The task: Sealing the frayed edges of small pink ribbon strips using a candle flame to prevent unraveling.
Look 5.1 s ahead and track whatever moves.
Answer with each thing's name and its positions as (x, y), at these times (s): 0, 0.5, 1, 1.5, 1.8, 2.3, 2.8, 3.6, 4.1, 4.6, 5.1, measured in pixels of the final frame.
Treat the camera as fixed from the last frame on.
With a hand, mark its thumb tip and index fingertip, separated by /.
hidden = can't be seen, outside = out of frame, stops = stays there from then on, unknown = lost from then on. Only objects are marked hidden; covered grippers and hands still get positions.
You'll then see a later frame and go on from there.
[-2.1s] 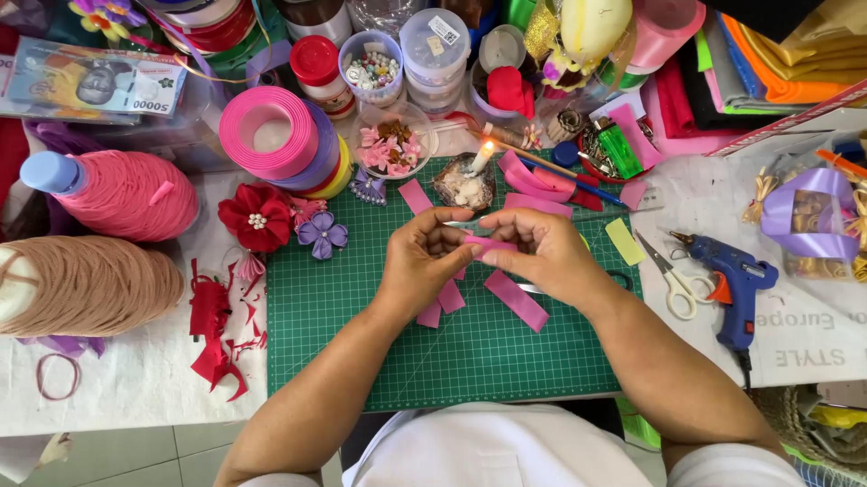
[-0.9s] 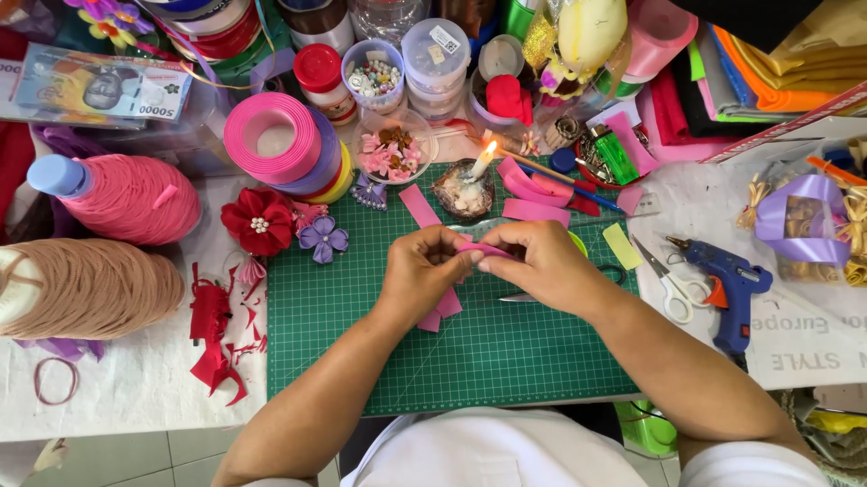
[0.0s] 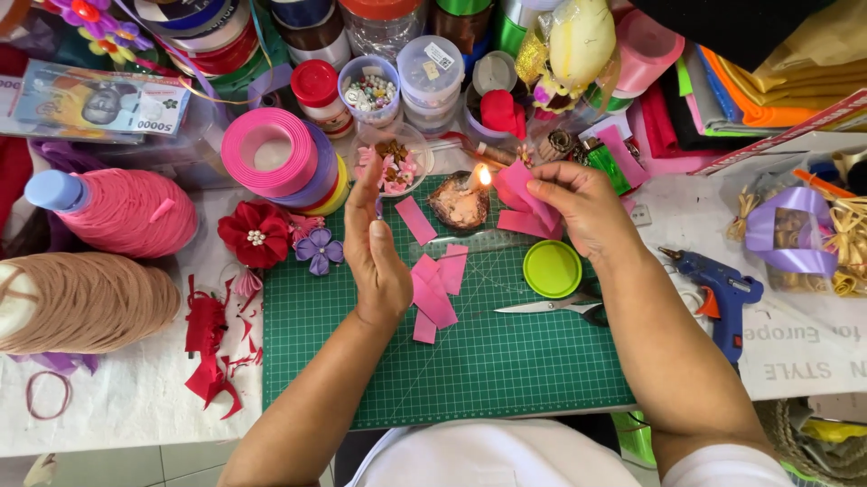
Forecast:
pink ribbon strip: (531, 193) (526, 174) (519, 179) (516, 182) (514, 182) (513, 181) (512, 185) (497, 203) (487, 246) (504, 271) (511, 259)
left hand: (369, 222)/(371, 164) (366, 171)/(369, 83) (376, 170)/(377, 66) (382, 184)/(388, 94) (383, 181)/(386, 91) (390, 182)/(393, 92) (390, 185)/(393, 93) (389, 181)/(393, 90) (389, 183)/(392, 91) (385, 180)/(391, 89) (392, 185)/(398, 92)
right hand: (527, 190)/(527, 179) (526, 164)/(526, 162) (513, 168)/(511, 164) (521, 173)/(520, 167) (521, 173)/(519, 168) (516, 172)/(514, 167) (515, 176)/(513, 171) (497, 198)/(495, 195) (489, 257)/(483, 244) (512, 264)/(498, 261) (524, 260)/(513, 260)

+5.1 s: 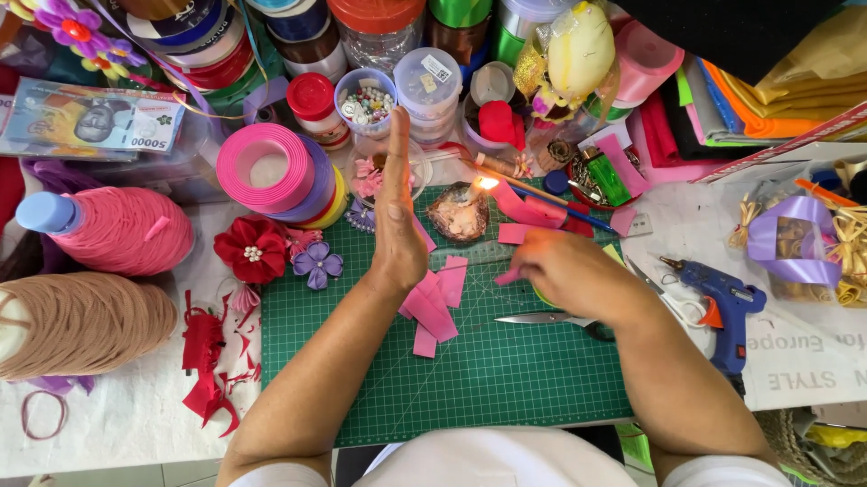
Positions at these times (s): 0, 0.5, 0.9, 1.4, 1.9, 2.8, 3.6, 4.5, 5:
pink ribbon strip: (511, 275) (530, 211) (512, 208) (508, 207) (502, 210) (491, 217) (504, 210) (536, 197) (515, 202)
right hand: (524, 274)/(513, 274) (526, 199)/(525, 199) (514, 192)/(513, 193) (509, 188)/(506, 192) (500, 196)/(499, 199) (485, 203)/(484, 204) (495, 197)/(496, 196) (538, 194)/(536, 181) (525, 197)/(517, 194)

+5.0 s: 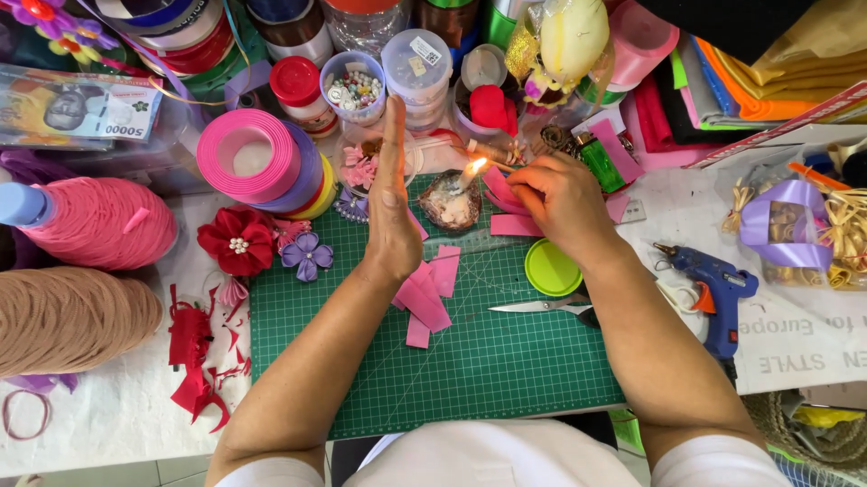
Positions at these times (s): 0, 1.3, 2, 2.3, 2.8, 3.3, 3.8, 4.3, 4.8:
pink ribbon strip: (507, 189) (519, 204) (519, 204) (519, 204) (519, 204) (519, 204) hidden hidden hidden
pink ribbon strip: (425, 299) (411, 306) (409, 311) (413, 293) (452, 273) (477, 270) (507, 220) (497, 212) (476, 217)
left hand: (383, 192)/(388, 102) (383, 194)/(390, 108) (390, 195)/(400, 112) (385, 197)/(397, 110) (376, 190)/(386, 106) (378, 191)/(388, 105) (387, 194)/(399, 106) (399, 186)/(411, 101) (399, 187)/(411, 99)
right hand: (517, 185)/(509, 182) (426, 307)/(429, 305) (419, 298)/(429, 301) (435, 293)/(430, 294) (460, 266)/(448, 248) (486, 259)/(472, 260) (507, 207)/(510, 201) (501, 198)/(503, 194) (477, 200)/(477, 201)

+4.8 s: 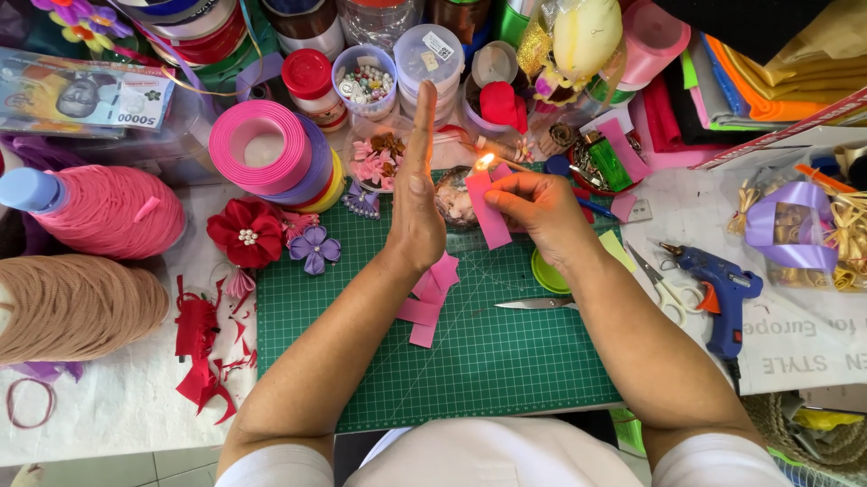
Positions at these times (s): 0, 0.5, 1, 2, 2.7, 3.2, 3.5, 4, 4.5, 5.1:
pink ribbon strip: (488, 210) (482, 207) (487, 205) (509, 196) (508, 229) (508, 205) (498, 213) (493, 209) (487, 214) (490, 204)
right hand: (487, 194)/(487, 196) (482, 190)/(483, 192) (489, 189)/(490, 189) (513, 182)/(517, 179) (515, 223)/(515, 221) (516, 203)/(512, 212) (498, 210)/(499, 205) (497, 204)/(497, 203) (490, 204)/(487, 203) (493, 194)/(492, 195)

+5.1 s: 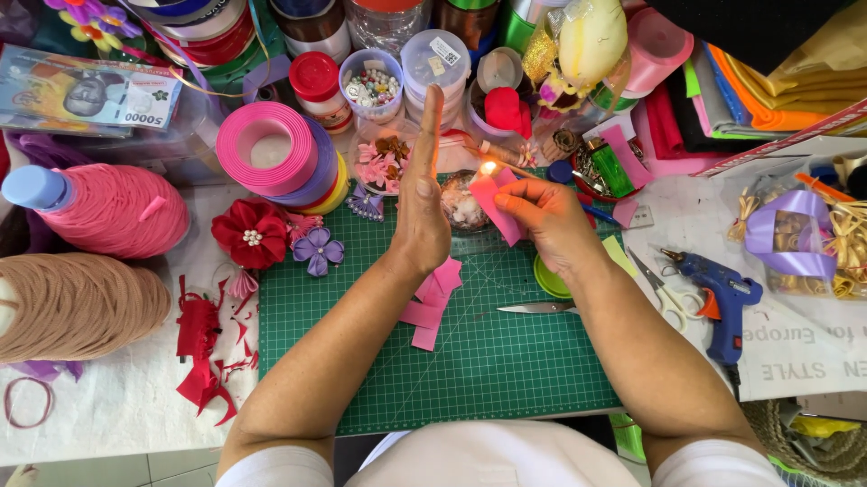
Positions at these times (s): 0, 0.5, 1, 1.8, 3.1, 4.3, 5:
pink ribbon strip: (497, 208) (503, 203) (512, 199) (529, 191) (547, 196) stops
pink ribbon strip: (448, 273) (448, 273) (448, 273) (448, 273) (441, 260) (485, 253) (506, 236)
left hand: (424, 180)/(435, 93) (424, 179)/(435, 92) (424, 181)/(435, 93) (423, 178)/(433, 95) (408, 170)/(418, 91) stops
right hand: (497, 198)/(497, 199) (503, 195)/(502, 189) (513, 191)/(512, 185) (533, 182)/(537, 173) (444, 265)/(458, 266) (472, 246)/(474, 222) (497, 240)/(495, 233)

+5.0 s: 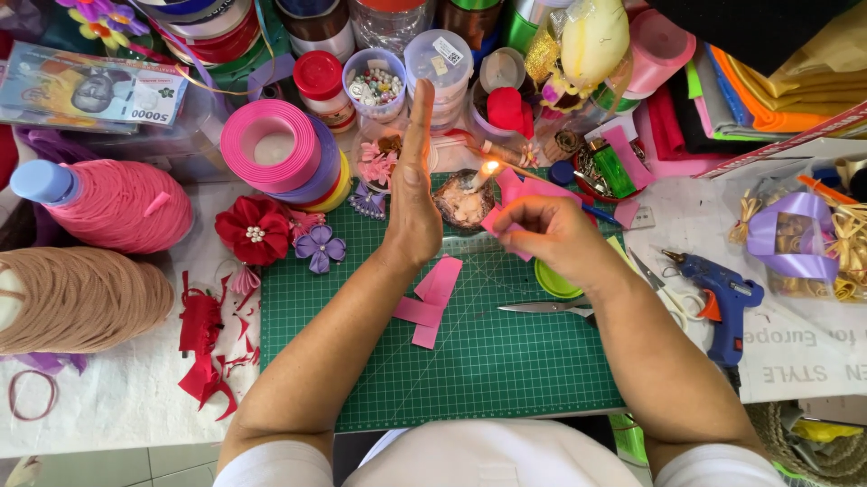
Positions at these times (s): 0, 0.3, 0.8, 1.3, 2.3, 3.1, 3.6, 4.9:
pink ribbon strip: (507, 231) (523, 192) (520, 174) (517, 176) (505, 185) (500, 188) (507, 181) (477, 252)
right hand: (499, 238)/(497, 230) (524, 193)/(527, 187) (519, 169)/(525, 165) (517, 166)/(522, 165) (506, 177)/(509, 174) (502, 180)/(507, 177) (507, 171)/(514, 172) (489, 257)/(465, 236)

